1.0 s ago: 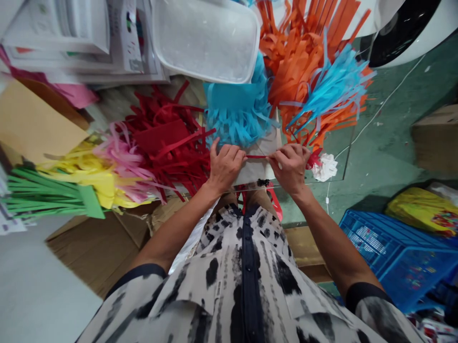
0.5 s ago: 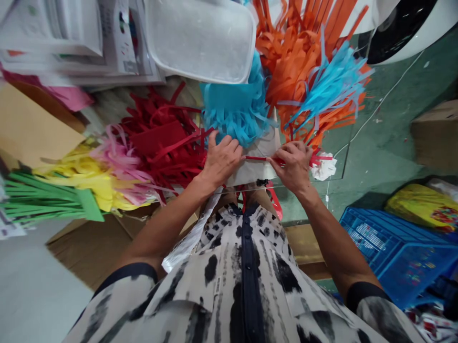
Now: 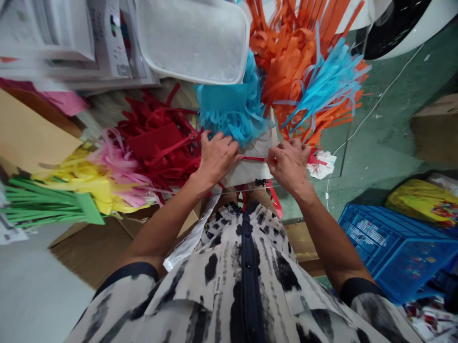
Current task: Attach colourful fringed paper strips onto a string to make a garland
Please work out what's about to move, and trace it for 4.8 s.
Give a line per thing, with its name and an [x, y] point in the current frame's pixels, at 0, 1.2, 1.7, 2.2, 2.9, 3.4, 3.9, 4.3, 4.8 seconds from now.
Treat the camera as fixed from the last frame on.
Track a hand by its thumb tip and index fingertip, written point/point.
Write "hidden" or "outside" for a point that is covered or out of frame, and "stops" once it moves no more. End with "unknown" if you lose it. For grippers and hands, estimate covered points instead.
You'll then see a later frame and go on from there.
red fringed paper tassel: [253, 159] [246, 173] [225, 210] [189, 232] [81, 251] [124, 212] [120, 213] [117, 221] hidden
left hand: [244, 152]/[236, 155] [243, 165]/[248, 165] [242, 183]/[245, 186] [227, 181]/[225, 177] [199, 175]/[200, 176] [190, 168]/[188, 160] [182, 160]/[186, 157] [192, 162]/[200, 159] [214, 185]/[221, 182]
right hand: [269, 156]/[269, 161] [255, 164]/[255, 168] [255, 178]/[244, 175] [227, 165]/[227, 169] [186, 162]/[192, 166] [212, 57]/[214, 56] [212, 58]/[213, 63] [206, 162]/[204, 165] [223, 183]/[221, 185]

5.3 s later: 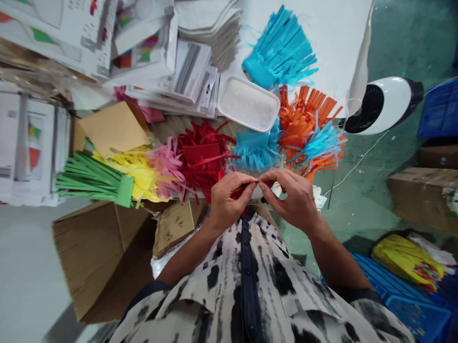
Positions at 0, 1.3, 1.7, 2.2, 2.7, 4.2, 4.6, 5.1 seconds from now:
red fringed paper tassel: [243, 192] [272, 196] [311, 155] [299, 132] [303, 132] stops
red fringed paper tassel: [201, 153] [201, 153] [201, 153] [202, 155] [197, 156] [241, 248] [268, 221] [258, 186]
left hand: [256, 185]/[260, 183] [280, 195]/[275, 202] [260, 189]/[260, 183] [191, 156]/[184, 156] [189, 158]/[185, 166] [234, 270]/[237, 265] [256, 248]/[259, 241] [238, 195]/[249, 175]
right hand: [262, 186]/[259, 185] [291, 190]/[290, 188] [348, 158]/[342, 148] [287, 169]/[282, 160] [249, 171]/[240, 163] [241, 271]/[224, 218] [287, 221]/[294, 225] [271, 199]/[264, 193]

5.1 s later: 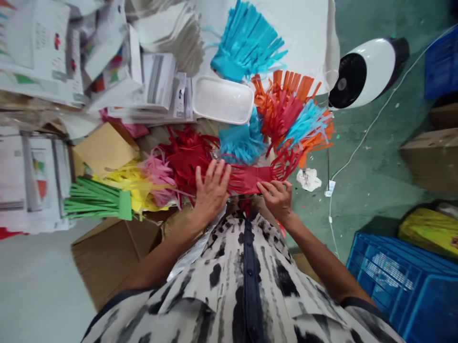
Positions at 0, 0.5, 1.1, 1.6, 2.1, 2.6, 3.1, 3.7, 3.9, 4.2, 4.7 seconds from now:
red fringed paper tassel: [249, 179] [255, 181] [256, 179] [255, 179] [254, 178] [259, 176] [254, 178] [260, 175] stops
left hand: [229, 191]/[236, 169] [246, 191]/[249, 190] [246, 183]/[246, 178] [247, 178]/[244, 178] [247, 180]/[247, 170] [254, 196]/[260, 182] [240, 191]/[245, 187] [252, 189]/[258, 184] [255, 184]/[259, 180] [256, 185]/[258, 181] [250, 181]/[249, 181]
right hand: [264, 190]/[256, 185] [265, 191]/[266, 188] [266, 178]/[268, 179] [264, 174]/[267, 175] [263, 174]/[267, 174] [266, 193]/[258, 181] [267, 189]/[259, 181] [267, 187]/[260, 182] [264, 186]/[260, 180] [264, 183]/[259, 179] [265, 178]/[264, 178]

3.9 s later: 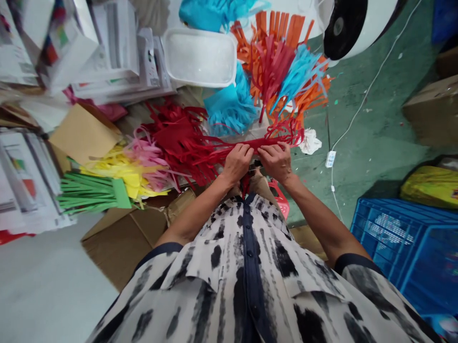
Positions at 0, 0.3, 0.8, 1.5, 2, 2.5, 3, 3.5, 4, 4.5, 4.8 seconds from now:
red fringed paper tassel: [255, 144] [255, 144] [252, 145] [253, 144] [258, 144] [241, 147] [254, 143] stops
left hand: [251, 155]/[255, 151] [252, 155]/[254, 152] [245, 152]/[244, 153] [242, 146]/[246, 139] [246, 158]/[252, 147] [229, 155]/[232, 150] [251, 147]/[252, 146] [239, 145]/[234, 148] [249, 150]/[253, 146] [246, 148]/[248, 146] [249, 145]/[250, 145]
right hand: [261, 156]/[255, 150] [260, 152]/[255, 150] [261, 146]/[260, 148] [261, 140]/[262, 136] [273, 155]/[267, 138] [264, 147]/[255, 145] [259, 144]/[256, 145] [263, 140]/[265, 141] [259, 149]/[252, 145] [258, 145]/[255, 144] [256, 142]/[257, 144]

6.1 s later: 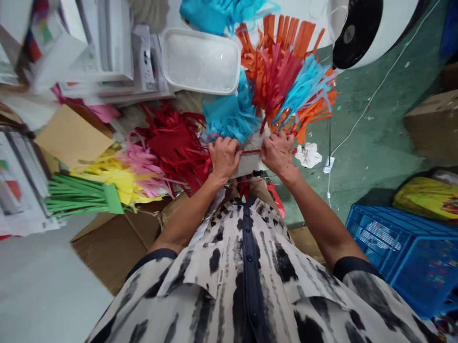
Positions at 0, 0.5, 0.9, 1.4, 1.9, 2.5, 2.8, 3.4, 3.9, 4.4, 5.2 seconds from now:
red fringed paper tassel: [251, 152] [254, 151] [251, 153] [258, 147] [263, 157] [230, 158] hidden [151, 109] [139, 93] [116, 120] [192, 222]
left hand: [242, 150]/[242, 151] [240, 158]/[247, 154] [244, 154]/[243, 160] [254, 152]/[252, 151] [263, 161]/[258, 164] [248, 122]/[241, 121] [225, 103]/[214, 111] [203, 104]/[199, 111] [199, 103]/[201, 110] [203, 113]/[206, 118] [253, 181]/[247, 167]
right hand: [261, 145]/[260, 145] [268, 156]/[260, 152] [259, 152]/[253, 152] [265, 148]/[257, 146] [270, 151]/[258, 142] [249, 129]/[237, 117] [254, 136]/[244, 133] [201, 69]/[200, 88] [213, 75]/[215, 80] [212, 98]/[216, 103] [260, 173]/[259, 176]

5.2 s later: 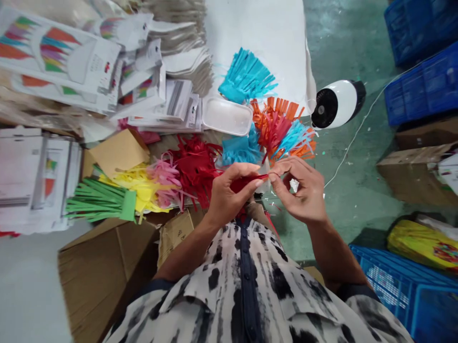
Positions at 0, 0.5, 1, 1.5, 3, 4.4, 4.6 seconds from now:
red fringed paper tassel: [247, 183] [264, 183] [253, 176] [264, 121] [237, 137] stops
pink fringed paper strip: [165, 179] [165, 179] [165, 179] [165, 179] [160, 186] [89, 197] [78, 190]
left hand: [265, 182]/[260, 176] [274, 184]/[273, 180] [264, 180]/[264, 182] [178, 182]/[178, 181] [150, 180]/[157, 181] [60, 203]/[101, 193] [52, 187]/[84, 177]
right hand: [269, 177]/[268, 179] [276, 179]/[275, 181] [276, 159]/[268, 164] [264, 150]/[261, 139] [178, 174]/[169, 167] [88, 172]/[83, 171] [86, 168]/[80, 166]

